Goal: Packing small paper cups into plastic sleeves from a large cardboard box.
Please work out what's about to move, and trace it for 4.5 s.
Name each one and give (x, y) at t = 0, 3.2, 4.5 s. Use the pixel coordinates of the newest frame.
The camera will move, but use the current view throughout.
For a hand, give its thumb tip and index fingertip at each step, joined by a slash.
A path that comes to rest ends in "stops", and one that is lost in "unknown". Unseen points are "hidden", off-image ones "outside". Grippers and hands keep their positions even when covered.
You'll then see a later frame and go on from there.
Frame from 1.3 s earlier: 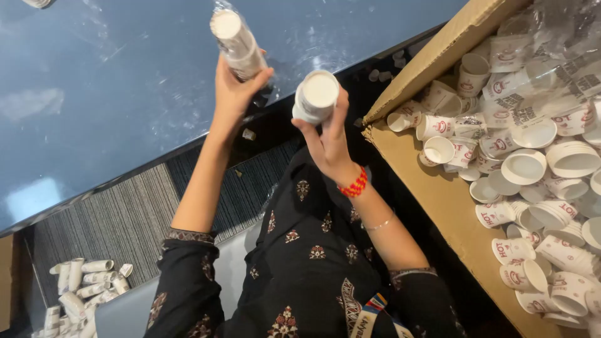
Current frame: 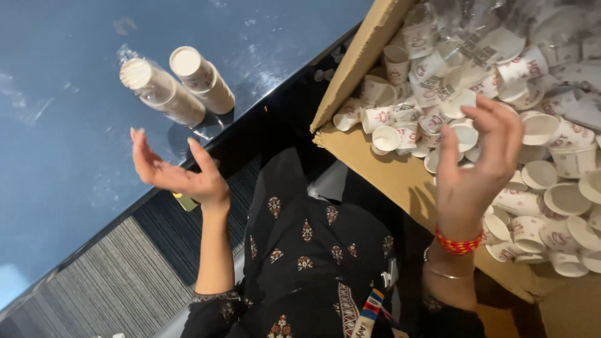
left hand: (200, 137)/(139, 141) (364, 197)/(377, 186) (148, 68)/(149, 66)
right hand: (446, 126)/(464, 115) outside (214, 101)/(188, 64)

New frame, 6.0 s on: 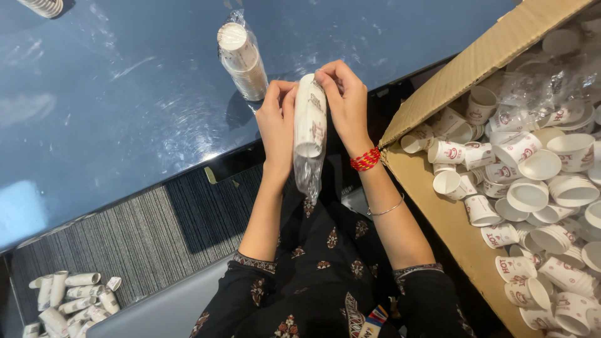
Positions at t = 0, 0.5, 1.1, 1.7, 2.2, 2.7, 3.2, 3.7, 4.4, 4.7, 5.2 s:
tall stack of white paper cups: (311, 115) (378, 170) (410, 213) (435, 228) (437, 231) (449, 231) (388, 196) (242, 127) (217, 54) (278, 83) (278, 83)
clear printed plastic sleeve: (310, 141) (378, 180) (421, 203) (458, 226) (455, 236) (463, 232) (383, 197) (240, 125) (216, 51) (278, 83) (278, 83)
small red-printed paper cup: hidden hidden hidden hidden hidden hidden hidden hidden hidden (513, 217) (496, 215)
left hand: (292, 90)/(297, 91) (351, 177)/(362, 169) (368, 179)/(372, 158) (426, 244)/(436, 208) (431, 241)/(452, 208) (436, 241)/(462, 201) (388, 251)/(367, 166) (286, 133)/(252, 121) (247, 93)/(209, 62) (292, 143)/(287, 130) (469, 212)/(487, 192)
right hand: (320, 75)/(319, 79) (378, 198)/(385, 187) (418, 226)/(416, 221) (453, 243)/(460, 244) (416, 251)/(426, 241) (429, 240)/(435, 231) (414, 214)/(412, 206) (367, 202)/(361, 188) (391, 227)/(388, 216) (468, 239)/(471, 227) (478, 223)/(496, 219)

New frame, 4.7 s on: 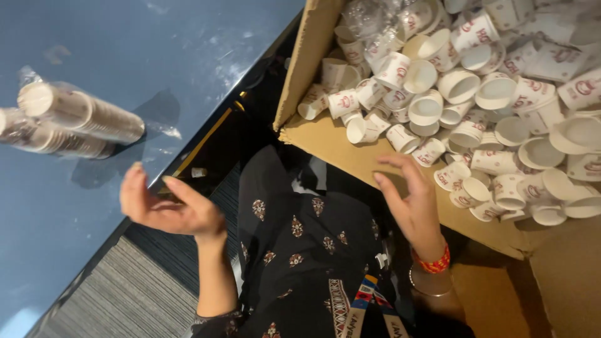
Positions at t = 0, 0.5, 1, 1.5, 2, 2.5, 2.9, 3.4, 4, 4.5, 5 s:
clear printed plastic sleeve: hidden hidden hidden (409, 73) (409, 73) (410, 142) (564, 95) (546, 94) stops
short stack of red-printed paper cups: hidden hidden (370, 126) (378, 135) (375, 144) (346, 137) (333, 134) (350, 143) (348, 144) (341, 144) (347, 146)
small red-printed paper cup: (403, 139) (399, 140) (401, 149) (429, 145) (410, 153) hidden hidden hidden hidden hidden hidden
small red-printed paper cup: hidden hidden hidden hidden hidden hidden hidden (424, 141) (367, 145) hidden hidden
small red-printed paper cup: hidden hidden hidden hidden hidden hidden hidden hidden (378, 125) (388, 129) (368, 147)
left hand: (170, 180)/(142, 176) (375, 150)/(377, 125) (365, 141)/(360, 122) (375, 138)/(379, 121) (369, 142)/(378, 128) (350, 137)/(344, 115) (337, 131)/(332, 112) (358, 147)/(351, 123) (359, 151)/(345, 122) (354, 154)/(333, 123) (361, 159)/(342, 124)
right hand: (377, 179)/(376, 166) (392, 154)/(403, 143) (409, 156)/(411, 146) (434, 161)/(440, 152) (418, 174)/(435, 167) (412, 157)/(434, 124) (499, 125)/(554, 99) (428, 158)/(428, 153) (387, 155)/(381, 142) (398, 144)/(401, 138) (392, 144)/(377, 137)

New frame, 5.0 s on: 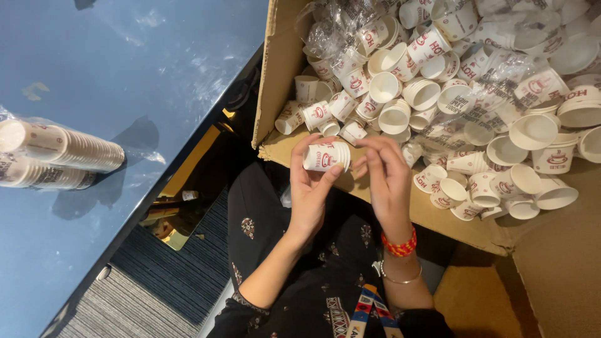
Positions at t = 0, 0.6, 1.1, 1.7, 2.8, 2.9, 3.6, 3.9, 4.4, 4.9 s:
short stack of red-printed paper cups: (326, 157) (330, 157) (329, 157) (319, 155) (341, 164) (345, 162) (351, 165) (340, 158) (337, 166) (316, 156)
small red-printed paper cup: hidden (399, 143) (452, 139) (339, 157) hidden hidden hidden hidden hidden hidden
small red-printed paper cup: hidden hidden hidden hidden hidden hidden (424, 141) (408, 151) hidden hidden
left hand: (339, 168)/(319, 136) (342, 165)/(325, 135) (340, 163)/(324, 136) (328, 158)/(311, 133) (360, 175)/(344, 139) (358, 177)/(342, 144) (361, 183)/(354, 149) (337, 156)/(331, 130) (325, 162)/(332, 146) (305, 152)/(310, 136)
right hand: (367, 152)/(354, 146) (427, 142)/(429, 132) (458, 161)/(472, 162) (356, 171)/(354, 156) (398, 159)/(379, 135) (394, 157)/(381, 137) (416, 149)/(430, 128) (405, 161)/(425, 135) (346, 183)/(368, 145) (379, 152)/(397, 128)

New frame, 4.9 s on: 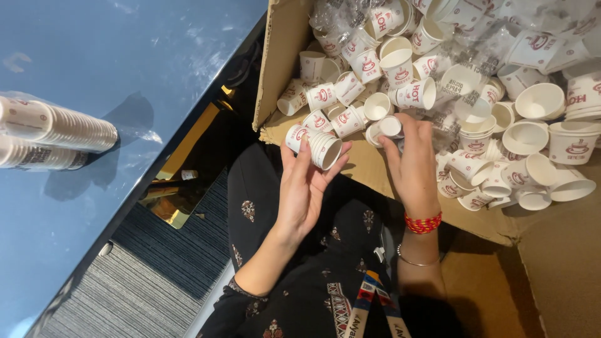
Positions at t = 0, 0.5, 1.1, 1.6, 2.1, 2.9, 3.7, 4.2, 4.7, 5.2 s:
short stack of red-printed paper cups: (313, 146) (317, 146) (320, 146) (320, 148) (323, 147) (332, 157) (320, 152) (321, 154) (327, 151) (316, 150)
small red-printed paper cup: (391, 129) (375, 131) (418, 131) (363, 160) hidden hidden hidden hidden hidden hidden
small red-printed paper cup: hidden hidden (384, 130) (384, 130) (384, 130) (384, 130) (378, 128) (397, 138) (394, 151) (357, 174)
left hand: (301, 142)/(307, 124) (307, 142)/(310, 122) (311, 142)/(314, 124) (311, 147)/(310, 125) (330, 153)/(306, 118) (338, 163)/(317, 127) (345, 171)/(308, 124) (332, 161)/(308, 127) (347, 168)/(317, 129) (341, 164)/(304, 132)
right hand: (379, 141)/(398, 114) (364, 138)/(378, 114) (420, 143)/(439, 113) (358, 171)/(378, 142) (366, 165)/(389, 134) (349, 168)/(362, 139) (371, 134)/(399, 101) (397, 146)/(419, 125) (403, 160)/(423, 124) (343, 185)/(366, 154)

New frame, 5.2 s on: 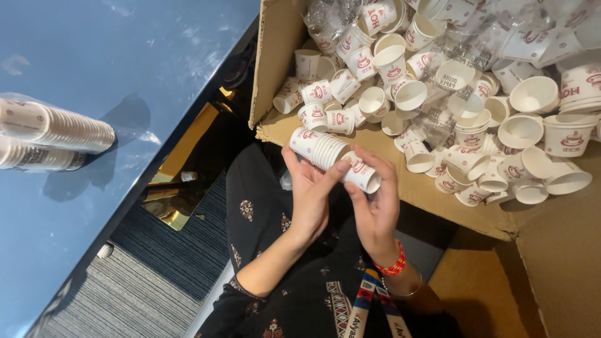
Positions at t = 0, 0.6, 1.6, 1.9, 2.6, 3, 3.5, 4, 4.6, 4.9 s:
short stack of red-printed paper cups: (319, 149) (332, 151) (321, 148) (285, 139) (313, 147) (329, 150) (347, 152) (324, 146) (342, 147) (344, 144)
small red-printed paper cup: (340, 120) (340, 120) (340, 120) (340, 121) (416, 143) (414, 136) (403, 169) hidden hidden hidden
small red-printed paper cup: hidden hidden hidden hidden hidden hidden (393, 134) (393, 134) (382, 158) (381, 154)
left hand: (344, 164)/(308, 131) (358, 172)/(314, 127) (335, 169)/(302, 128) (315, 158)/(266, 120) (326, 161)/(297, 128) (337, 160)/(316, 129) (346, 159)/(337, 132) (348, 166)/(310, 123) (368, 170)/(309, 121) (370, 167)/(315, 119)
right hand: (346, 185)/(370, 153) (358, 181)/(383, 139) (335, 178)/(342, 173) (345, 143)/(351, 121) (443, 161)/(470, 158) (415, 147)/(436, 136) (401, 200)/(429, 211) (378, 158)/(389, 142) (383, 176)/(379, 171) (370, 168)/(372, 157)

